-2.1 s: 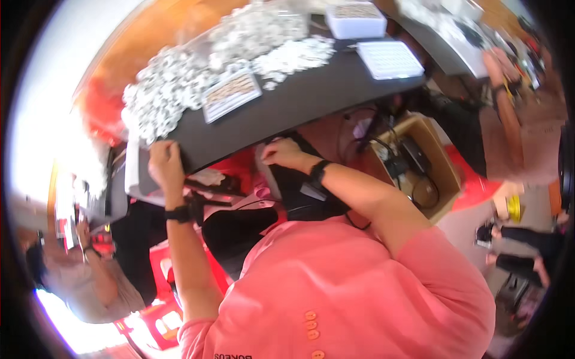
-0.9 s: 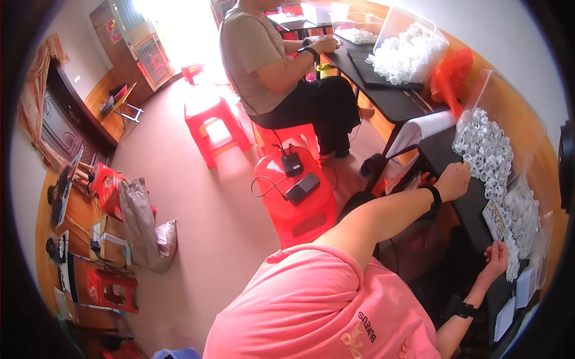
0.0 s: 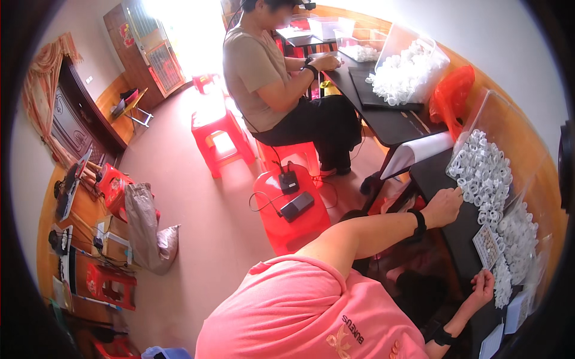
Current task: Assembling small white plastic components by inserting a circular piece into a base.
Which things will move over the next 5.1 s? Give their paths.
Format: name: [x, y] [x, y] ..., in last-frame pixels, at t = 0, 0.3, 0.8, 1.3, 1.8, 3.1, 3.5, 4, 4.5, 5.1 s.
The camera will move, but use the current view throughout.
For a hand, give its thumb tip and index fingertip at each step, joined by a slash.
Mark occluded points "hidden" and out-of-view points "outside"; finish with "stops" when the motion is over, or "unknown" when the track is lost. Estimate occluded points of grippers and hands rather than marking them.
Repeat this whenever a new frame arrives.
left hand: [456, 208]/[455, 205] [456, 209]/[456, 206] [456, 211]/[456, 207] [449, 203]/[445, 204] [447, 196]/[447, 194] [450, 195]/[446, 191] [452, 199]/[449, 196] [449, 203]/[450, 202] [462, 233]/[467, 225] [468, 244]/[474, 240]
right hand: [482, 273]/[483, 270] [483, 272]/[483, 270] [483, 274]/[482, 271] [474, 276]/[478, 270] [476, 268]/[475, 269] [466, 256]/[467, 260] [470, 262]/[472, 265] [472, 269]/[474, 270] [473, 271]/[475, 272] [483, 278]/[486, 280]

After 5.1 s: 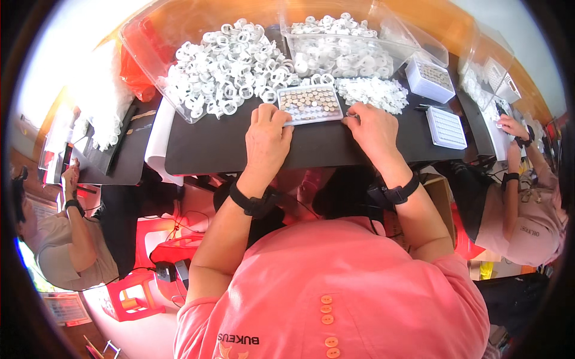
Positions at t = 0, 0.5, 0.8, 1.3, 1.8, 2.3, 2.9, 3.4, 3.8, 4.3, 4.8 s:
white plastic ring base: [269, 96] [269, 96] [269, 96] [268, 97] [267, 98] hidden hidden [279, 109] stops
left hand: [289, 128]/[288, 120] [287, 133]/[286, 126] [291, 135]/[289, 127] [271, 108]/[264, 96] [268, 103]/[263, 92] [283, 99]/[281, 98] [281, 114]/[276, 112] [284, 116]/[281, 108] stops
right hand: [349, 119]/[354, 115] [356, 111]/[361, 111] [346, 115]/[349, 113] [347, 115]/[350, 115] [348, 115]/[350, 114] [359, 110]/[358, 106] [362, 106]/[362, 103] stops

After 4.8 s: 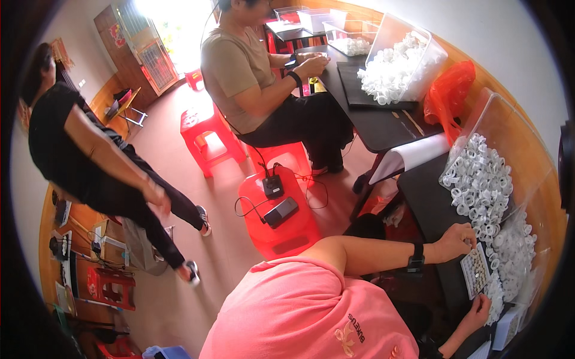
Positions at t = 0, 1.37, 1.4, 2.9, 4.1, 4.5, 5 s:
white plastic ring base: [470, 242] [471, 236] [471, 236] [468, 233] [462, 227] [466, 231] [466, 233]
left hand: [467, 249]/[470, 247] [470, 243]/[475, 236] [470, 243]/[475, 236] [468, 240]/[473, 232] [460, 227]/[466, 218] [462, 232]/[468, 221] [463, 239]/[468, 229]

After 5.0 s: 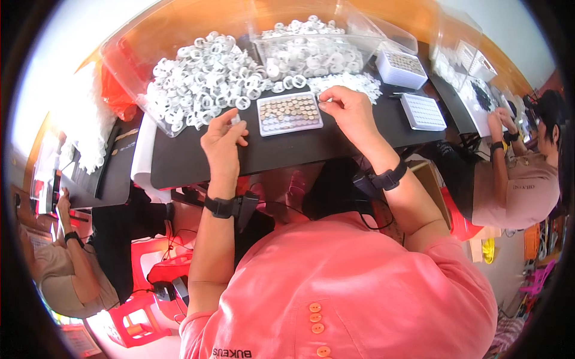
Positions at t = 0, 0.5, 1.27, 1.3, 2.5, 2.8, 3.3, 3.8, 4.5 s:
white plastic ring base: [235, 119] [240, 120] [242, 120] [240, 120] [253, 112] stops
left hand: [242, 123]/[238, 112] [248, 123]/[242, 111] [248, 126]/[243, 114] [248, 126]/[243, 114] [259, 117]/[252, 108] stops
right hand: [322, 106]/[323, 101] [293, 124]/[290, 122] [294, 109]/[295, 108] [295, 106]/[296, 106] [319, 108]/[318, 103] [320, 112]/[317, 108] stops

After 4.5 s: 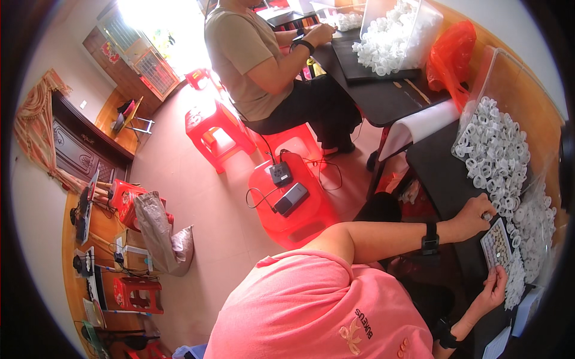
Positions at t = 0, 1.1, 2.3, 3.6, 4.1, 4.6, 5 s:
white plastic ring base: [487, 216] [487, 216] [485, 210] [484, 211] [484, 218] [484, 224] [483, 229]
right hand: [495, 271]/[497, 266] [494, 273]/[497, 267] [496, 266]/[498, 263] [494, 259]/[495, 258] [494, 256]/[496, 255] [490, 254]/[493, 253] [487, 258]/[490, 252]

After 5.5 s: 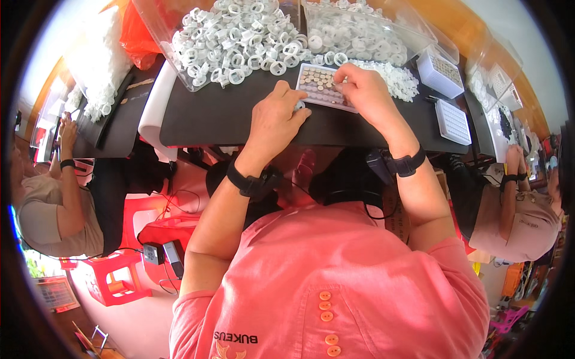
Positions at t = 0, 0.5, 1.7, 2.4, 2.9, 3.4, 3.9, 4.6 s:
white plastic ring base: [299, 106] [299, 108] hidden hidden [292, 107] [285, 106] [288, 106] [286, 98]
left hand: [306, 112]/[304, 97] [306, 115]/[304, 99] [311, 112]/[310, 104] [311, 114]/[307, 105] [299, 112]/[299, 104] [288, 111]/[289, 105] [291, 109]/[293, 102] [291, 101]/[293, 93]
right hand: [339, 89]/[339, 84] [344, 96]/[340, 92] [380, 104]/[380, 100] [382, 111]/[382, 103] [357, 107]/[358, 100] [340, 104]/[335, 100] [347, 108]/[345, 104] [355, 100]/[351, 95]

